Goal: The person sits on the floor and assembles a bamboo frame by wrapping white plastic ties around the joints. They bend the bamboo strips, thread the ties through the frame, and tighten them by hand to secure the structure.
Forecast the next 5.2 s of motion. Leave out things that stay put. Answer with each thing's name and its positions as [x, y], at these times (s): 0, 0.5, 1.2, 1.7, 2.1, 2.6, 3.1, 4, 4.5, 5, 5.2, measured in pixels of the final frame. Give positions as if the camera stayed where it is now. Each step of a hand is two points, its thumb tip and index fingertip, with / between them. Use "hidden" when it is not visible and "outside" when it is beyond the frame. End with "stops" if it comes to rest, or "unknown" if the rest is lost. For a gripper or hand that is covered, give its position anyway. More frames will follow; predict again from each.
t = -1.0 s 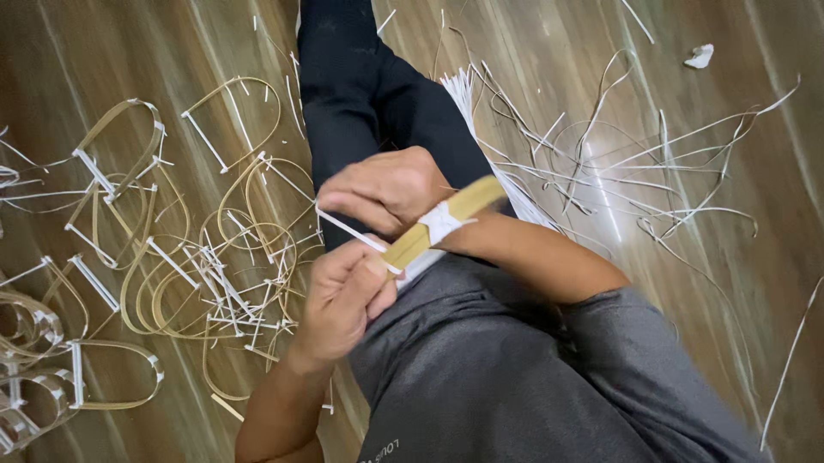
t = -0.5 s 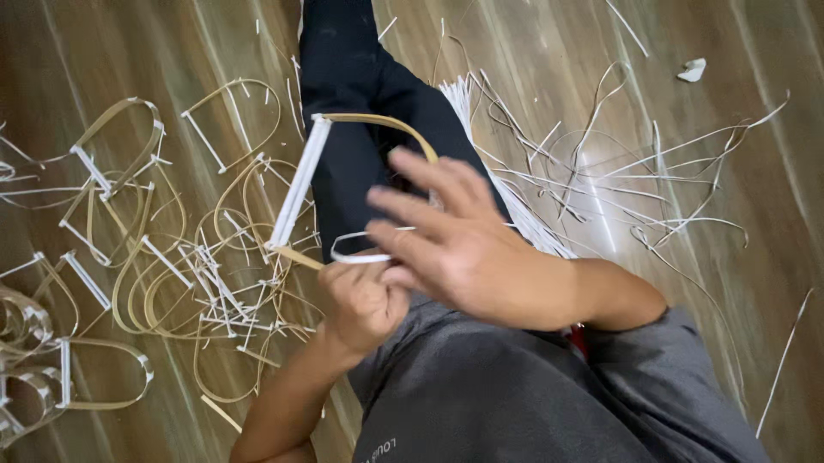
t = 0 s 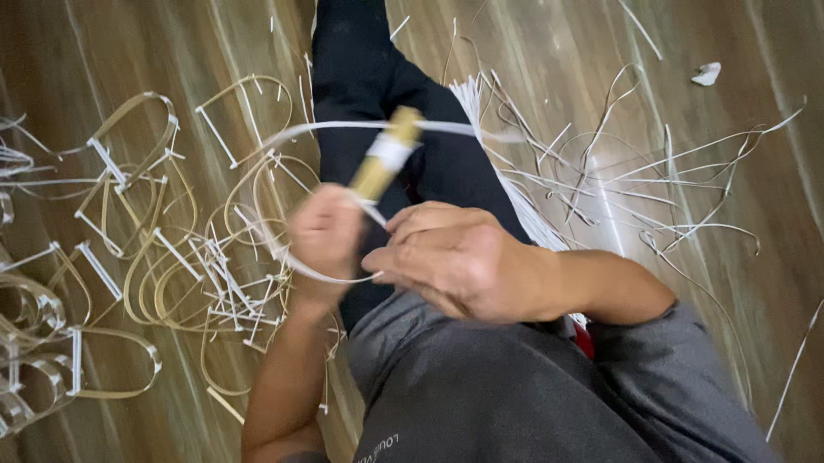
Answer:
D-shaped bamboo frame with white bindings: [384, 161] [357, 166] [157, 156] [349, 165] [443, 220] [357, 169] [339, 164] [346, 167] [424, 210] [353, 170] [369, 166]
long white plastic tie: [264, 167] [329, 261] [342, 152] [381, 205] [356, 219] [323, 233] [307, 228] [366, 229] [359, 225] [337, 241] [222, 187]
left hand: [360, 202]/[366, 216] [327, 220]/[341, 227] [139, 165]/[149, 176] [323, 220]/[335, 235] [401, 254]/[416, 261] [399, 243]/[395, 239] [304, 202]/[307, 219] [340, 221]/[334, 236] [384, 255]/[397, 259] [417, 247]/[400, 247] [407, 233]/[393, 225]
right hand: [388, 281]/[372, 260] [378, 235]/[372, 226] [580, 185]/[580, 154] [380, 218]/[378, 213] [334, 205]/[328, 201] [364, 264]/[360, 226] [374, 229]/[374, 225] [381, 242]/[372, 237] [342, 218]/[322, 202] [399, 256]/[382, 223] [361, 258]/[336, 245]

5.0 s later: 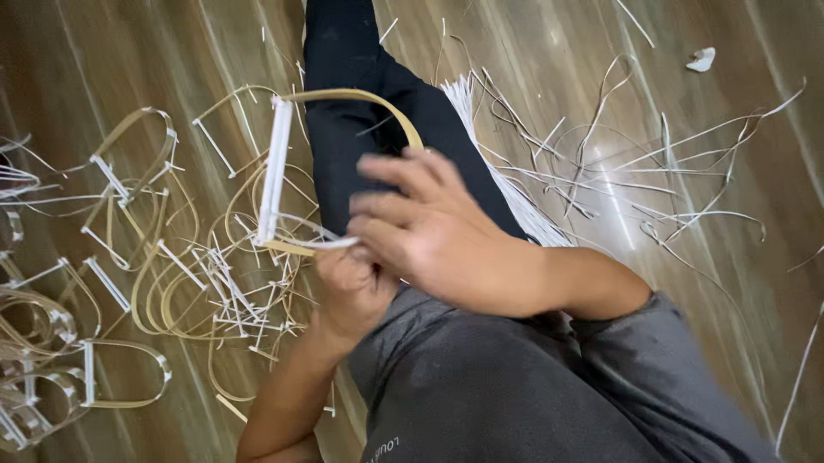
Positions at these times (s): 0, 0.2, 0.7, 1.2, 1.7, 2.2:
D-shaped bamboo frame with white bindings: [337, 170] [353, 166] [308, 161] [195, 134] [312, 164] [397, 202]
long white plastic tie: [322, 240] [204, 192] [268, 201] [350, 162] [362, 214] [322, 221]
left hand: [405, 243]/[389, 244] [394, 230]/[380, 223] [325, 221]/[325, 225] [222, 175]/[234, 203] [321, 230]/[314, 234] [347, 243]/[361, 242]
right hand: [381, 252]/[362, 221] [343, 256]/[317, 244] [370, 224]/[362, 218] [445, 143]/[453, 150] [362, 220]/[352, 213] [314, 216]/[302, 202]

